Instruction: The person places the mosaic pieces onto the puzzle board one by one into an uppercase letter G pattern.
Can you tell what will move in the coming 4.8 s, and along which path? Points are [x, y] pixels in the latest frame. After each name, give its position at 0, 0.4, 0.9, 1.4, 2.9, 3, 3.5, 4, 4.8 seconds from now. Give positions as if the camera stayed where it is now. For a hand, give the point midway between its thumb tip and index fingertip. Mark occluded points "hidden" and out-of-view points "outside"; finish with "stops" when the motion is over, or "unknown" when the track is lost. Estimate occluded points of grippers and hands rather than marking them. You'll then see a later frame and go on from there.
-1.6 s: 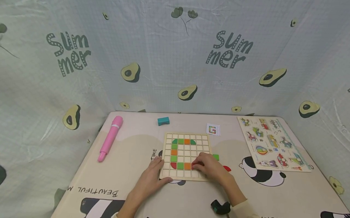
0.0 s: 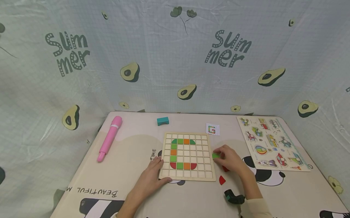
green square mosaic piece: [215, 156] [216, 157] [213, 156] [201, 157] [193, 160] stops
right hand: [211, 156] [213, 158] [212, 156] [199, 157] [197, 155] [199, 155] [208, 157] [217, 163] [220, 168]

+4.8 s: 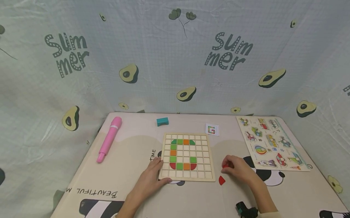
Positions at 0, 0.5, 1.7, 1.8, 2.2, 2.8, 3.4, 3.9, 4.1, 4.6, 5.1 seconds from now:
red quarter-circle mosaic piece: [225, 165] [218, 161] [193, 154] stops
right hand: [220, 168] [215, 159] [190, 153] [189, 153] [188, 154] [187, 155] [198, 157] [206, 165] [208, 170] [212, 179] [214, 181]

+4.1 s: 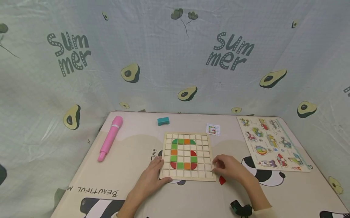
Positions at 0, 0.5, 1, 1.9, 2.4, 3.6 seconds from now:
red quarter-circle mosaic piece: [222, 180] [222, 180] [222, 175] [209, 162] [200, 156] [187, 154]
right hand: [211, 168] [214, 176] [216, 179] [206, 163] [197, 156] [185, 153]

